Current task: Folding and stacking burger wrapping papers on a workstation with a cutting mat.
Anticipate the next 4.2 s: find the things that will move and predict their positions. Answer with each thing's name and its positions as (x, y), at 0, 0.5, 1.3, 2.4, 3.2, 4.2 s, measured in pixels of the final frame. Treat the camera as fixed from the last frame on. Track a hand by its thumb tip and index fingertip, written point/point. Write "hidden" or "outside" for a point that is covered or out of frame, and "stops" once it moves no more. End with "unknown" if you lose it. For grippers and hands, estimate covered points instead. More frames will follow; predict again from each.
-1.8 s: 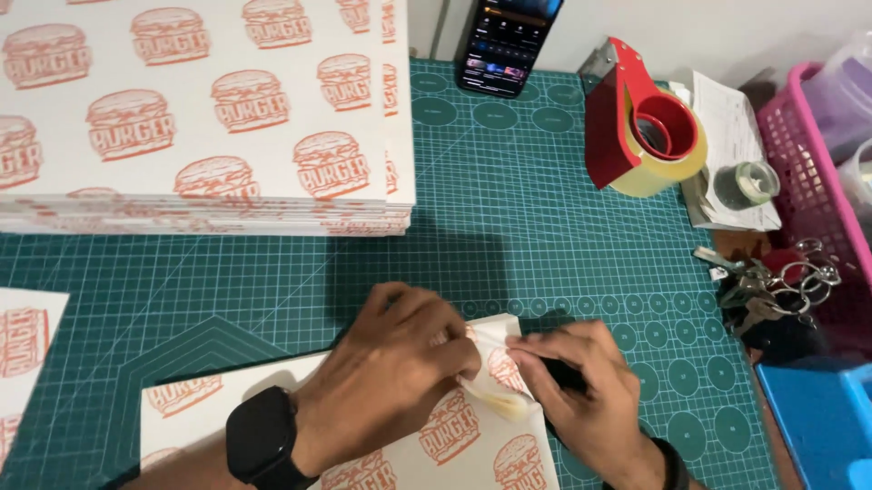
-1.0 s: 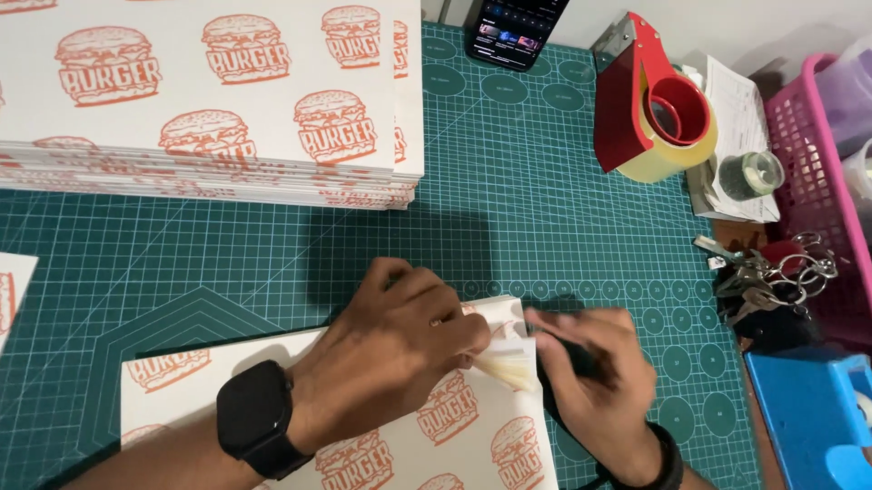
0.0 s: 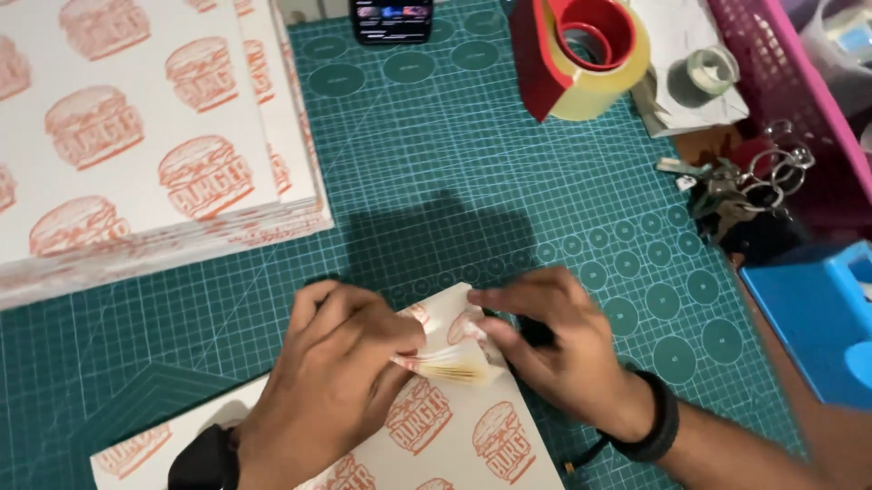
bundle of burger wrapping papers: (381, 436) (400, 426) (371, 419) (358, 434) stops
left hand: (416, 351)/(417, 346) (412, 347)/(409, 354) (399, 352)/(412, 365) (408, 356)/(418, 357) (421, 359)/(422, 344) (419, 349)/(420, 346)
right hand: (487, 330)/(485, 296) (483, 319)/(483, 292) (474, 329)/(474, 307) (465, 326)/(471, 302) (476, 337)/(486, 327) (471, 324)/(481, 304)

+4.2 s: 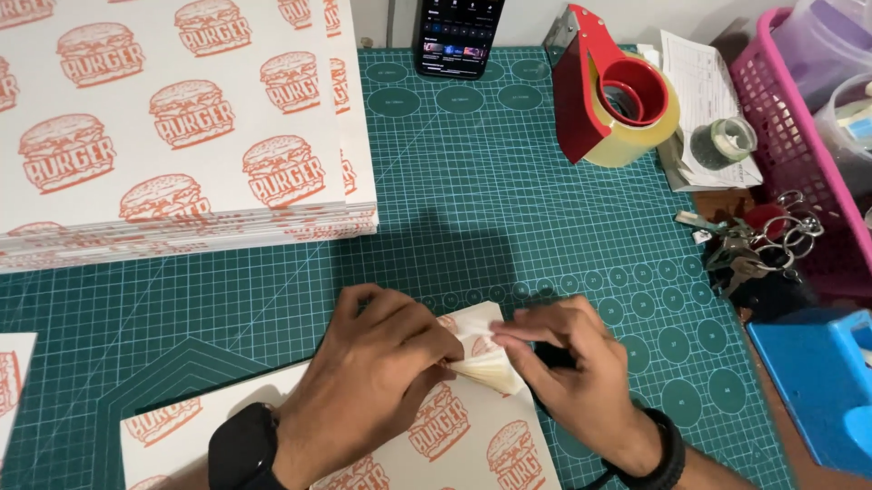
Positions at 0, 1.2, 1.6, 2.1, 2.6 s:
bundle of burger wrapping papers: (381, 436) (374, 444) (370, 457) outside (398, 456)
left hand: (450, 362)/(452, 360) (438, 368)/(444, 371) (439, 364)/(476, 355) (464, 399)/(489, 395) (469, 447)/(475, 364)
right hand: (500, 346)/(512, 328) (498, 349)/(499, 330) (495, 414)/(517, 392) (517, 445)/(534, 367) (499, 403)/(469, 372)

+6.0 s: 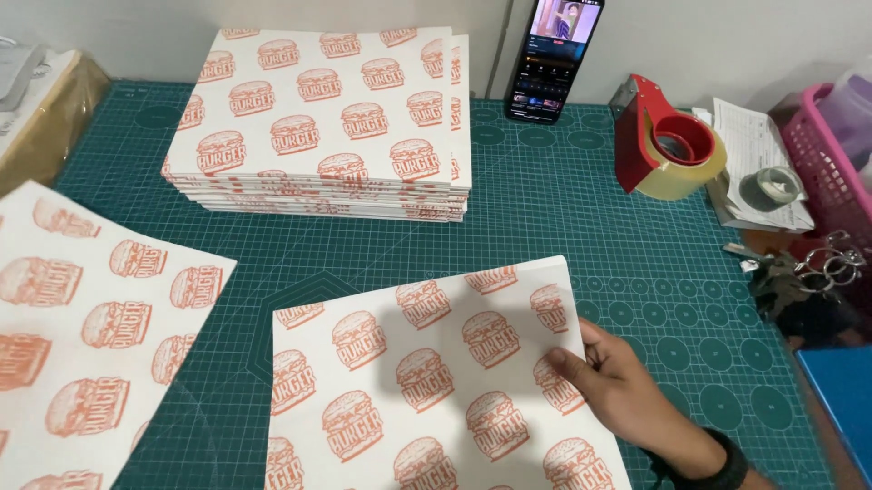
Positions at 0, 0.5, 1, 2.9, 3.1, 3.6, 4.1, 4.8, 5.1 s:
bundle of burger wrapping papers: (436, 388) (445, 388) hidden (413, 352) (412, 352) (409, 338) (682, 222) (779, 271) (761, 271)
thin batch of burger wrapping papers: (82, 333) (214, 356) (365, 381) hidden hidden hidden hidden hidden hidden
right hand: (548, 353)/(523, 327) (550, 352)/(524, 327) (554, 356)/(529, 331) (553, 357)/(536, 327) (561, 348)/(536, 325) (586, 336)/(561, 306) outside outside outside

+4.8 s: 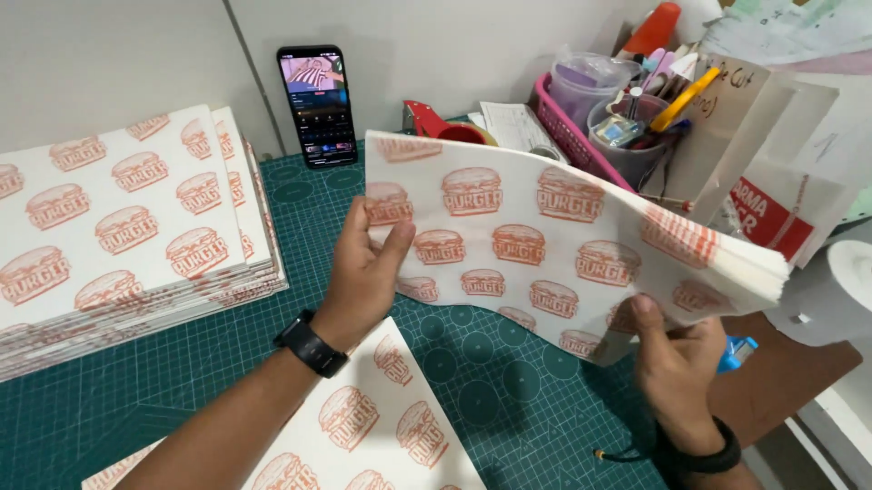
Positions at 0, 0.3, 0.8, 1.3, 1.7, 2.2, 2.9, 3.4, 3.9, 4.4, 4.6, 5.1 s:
bundle of burger wrapping papers: (538, 245) (535, 245) (542, 246) (548, 244) (551, 246) (539, 221) (27, 175) (93, 205) (99, 203) (55, 213) (48, 212) (66, 210)
left hand: (409, 224)/(406, 198) (405, 233)/(399, 194) (409, 231)/(406, 193) (414, 235)/(411, 195) (413, 243)/(412, 200) (397, 225)/(394, 195) outside outside outside outside outside outside
right hand: (643, 297)/(660, 266) (646, 298)/(669, 285) (652, 306)/(677, 277) (644, 303)/(667, 292) (651, 309)/(685, 298) (658, 288)/(655, 294) (185, 161)/(185, 157) (216, 186)/(222, 184) (217, 187)/(222, 182) (200, 185)/(206, 179) (194, 183)/(201, 182) (203, 185)/(209, 180)

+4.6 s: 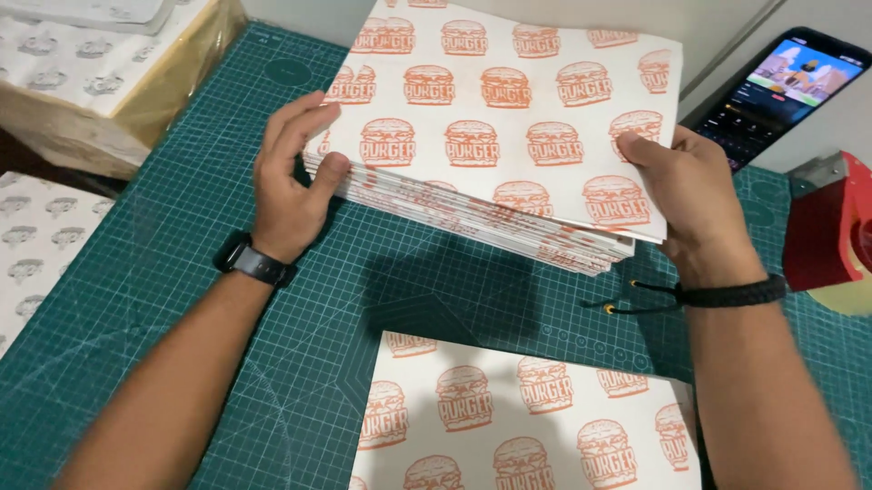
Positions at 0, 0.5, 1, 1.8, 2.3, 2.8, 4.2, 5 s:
left hand: (340, 158)/(335, 112) (349, 160)/(341, 115) (342, 151)/(349, 126) (348, 153)/(354, 127) (351, 155)/(354, 125) (420, 198)/(438, 180) (431, 219)/(446, 189) (431, 210)/(447, 189)
right hand: (621, 137)/(616, 136) (620, 141)/(616, 135) (620, 137)/(611, 131) (565, 223)/(589, 180) (557, 228)/(572, 216) (552, 226)/(570, 215) (543, 198)/(523, 194) (554, 196)/(519, 196)

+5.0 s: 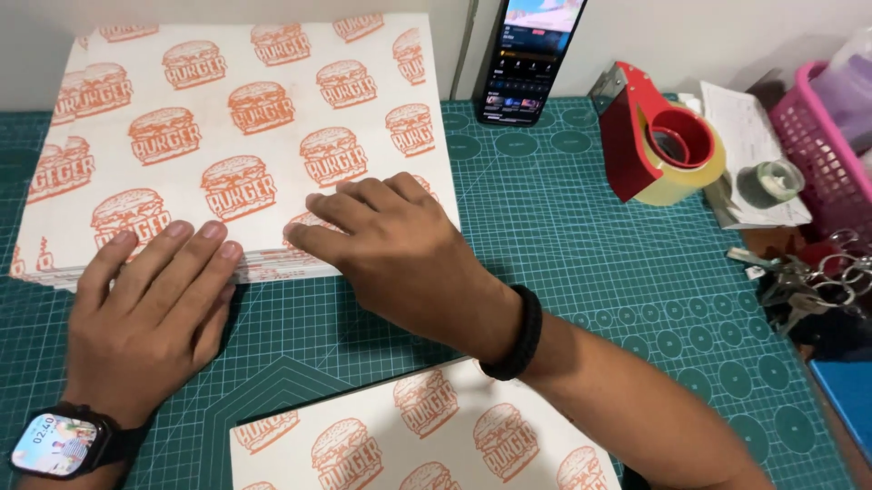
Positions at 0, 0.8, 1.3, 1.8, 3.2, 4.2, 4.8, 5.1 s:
stack of burger wrapping papers: (416, 442) (416, 442) (416, 442) (416, 442) (416, 442) (442, 437) stops
left hand: (234, 277)/(238, 250) (240, 281)/(239, 254) (241, 282)/(239, 254) (239, 284)/(239, 252) (498, 386)/(503, 349) (485, 394)/(501, 399) (502, 390)/(483, 348) (496, 403)/(498, 383)
right hand: (339, 223)/(300, 237) (319, 224)/(293, 231) (361, 184)/(367, 194) (633, 47)/(528, 45) (572, 377)/(594, 335) (562, 383)/(590, 323) (564, 386)/(581, 358) (561, 382)/(585, 339)

